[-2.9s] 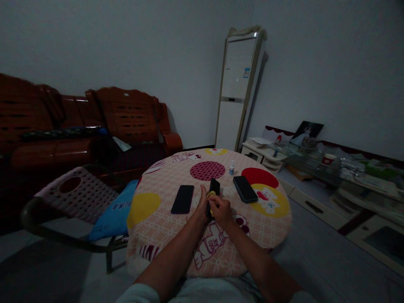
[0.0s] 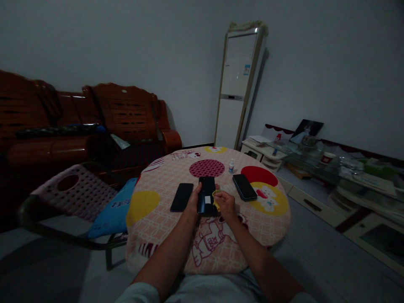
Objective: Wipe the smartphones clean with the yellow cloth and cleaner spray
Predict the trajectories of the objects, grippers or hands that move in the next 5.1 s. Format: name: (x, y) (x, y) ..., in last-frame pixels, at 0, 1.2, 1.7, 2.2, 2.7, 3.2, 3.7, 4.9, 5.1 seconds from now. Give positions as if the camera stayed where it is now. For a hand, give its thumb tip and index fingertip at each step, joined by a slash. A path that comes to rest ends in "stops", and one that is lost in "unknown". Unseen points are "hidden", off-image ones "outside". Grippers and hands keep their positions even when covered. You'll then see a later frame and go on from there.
black smartphone with white sticker: (208, 196) (207, 194) (208, 195) (212, 206) (210, 209) (211, 209) hidden (211, 211) (211, 212)
small yellow cloth: (216, 199) (213, 203) (216, 200) (218, 195) (223, 194) (223, 194) (223, 195) (219, 190) (217, 191)
left hand: (204, 184)/(214, 186) (203, 183)/(214, 185) (206, 182)/(215, 187) (213, 190)/(217, 191) stops
right hand: (215, 198)/(213, 198) (211, 202)/(208, 203) (216, 200)/(213, 200) (218, 200)/(213, 197) (223, 198)/(217, 194) (223, 198)/(218, 194) (223, 190)/(220, 188) (219, 194)/(213, 194) (218, 196)/(212, 196)

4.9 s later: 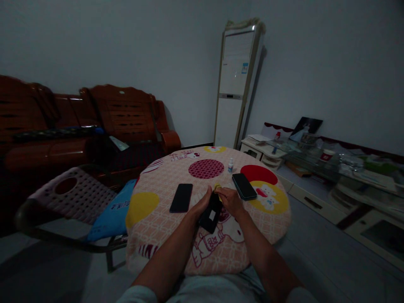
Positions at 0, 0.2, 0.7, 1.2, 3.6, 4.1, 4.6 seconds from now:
small yellow cloth: (218, 190) (217, 191) (216, 192) (216, 194) (224, 191) (225, 195) (219, 200)
left hand: (210, 185)/(224, 200) (211, 186)/(223, 198) (216, 190)/(220, 191) (206, 183)/(220, 192) (217, 193)/(223, 199) (218, 192)/(218, 201) unknown
right hand: (219, 193)/(213, 194) (217, 196)/(211, 196) (215, 197)/(210, 195) (215, 197)/(210, 195) (224, 186)/(220, 183) (225, 188)/(221, 188) (218, 194)/(215, 196)

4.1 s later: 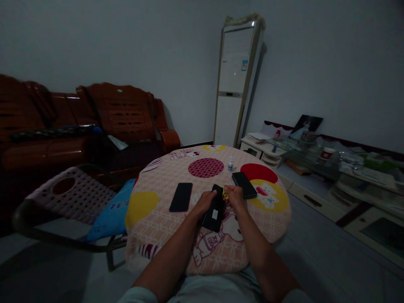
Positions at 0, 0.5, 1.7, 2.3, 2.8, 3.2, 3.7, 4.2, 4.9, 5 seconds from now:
black smartphone with white sticker: (215, 209) hidden (201, 194) (194, 188) (192, 190) (199, 192) (207, 193) (212, 196) stops
small yellow cloth: (225, 194) (219, 199) (215, 205) (212, 201) (214, 202) (219, 196) (216, 200) (223, 193) stops
right hand: (225, 187)/(221, 187) (218, 193)/(215, 195) (213, 198)/(213, 202) (210, 199)/(208, 201) (214, 199)/(210, 199) (220, 193)/(218, 190) (215, 198)/(216, 196) (224, 191)/(224, 187) stops

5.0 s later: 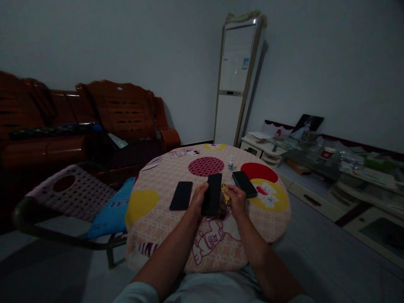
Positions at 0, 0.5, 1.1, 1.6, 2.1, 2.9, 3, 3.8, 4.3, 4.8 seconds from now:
small yellow cloth: (225, 192) (222, 197) (221, 196) (221, 196) (220, 195) (223, 195) (222, 195) (218, 189) stops
left hand: (211, 184)/(214, 183) (210, 184)/(211, 184) (207, 184)/(209, 184) (207, 184)/(209, 184) (204, 185)/(211, 187) (203, 181)/(212, 183) (204, 181)/(214, 186) (214, 184)/(215, 176) stops
right hand: (226, 190)/(224, 187) (222, 192)/(220, 186) (221, 193)/(218, 188) (221, 193)/(218, 189) (219, 193)/(217, 189) (224, 191)/(222, 186) (223, 191)/(221, 186) (218, 195)/(212, 189) (216, 197)/(211, 191) (220, 194)/(215, 188)

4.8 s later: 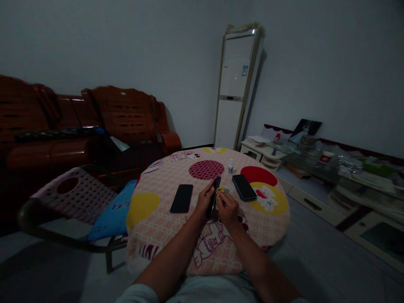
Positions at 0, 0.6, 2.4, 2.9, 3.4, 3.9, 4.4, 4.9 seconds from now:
black smartphone with white sticker: (213, 197) (213, 197) (216, 200) (214, 198) (213, 197) (205, 192) (204, 190) (211, 195)
small yellow cloth: (219, 194) (219, 194) (225, 193) (221, 196) (220, 196) (215, 200) (205, 200) (216, 193)
left hand: (216, 188)/(215, 180) (215, 188)/(215, 180) (218, 191)/(217, 183) (216, 189)/(215, 181) (214, 188)/(214, 181) (203, 184)/(211, 191) (202, 184)/(207, 187) (213, 188)/(213, 183)
right hand: (220, 197)/(215, 191) (220, 197)/(215, 192) (226, 193)/(223, 187) (222, 197)/(217, 191) (220, 197)/(215, 193) (216, 200)/(211, 197) (207, 208)/(201, 204) (217, 198)/(210, 193)

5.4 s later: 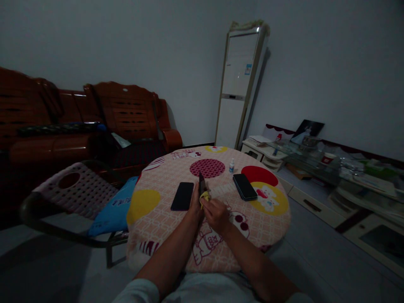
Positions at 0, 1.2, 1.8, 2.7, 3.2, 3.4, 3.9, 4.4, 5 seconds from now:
left hand: (198, 182)/(206, 189) (191, 185)/(205, 183) stops
right hand: (205, 207)/(199, 201) (206, 205)/(201, 200) (205, 205)/(200, 200) (205, 205)/(200, 200) (210, 203)/(205, 201) (214, 202)/(208, 200) (210, 202)/(205, 198) stops

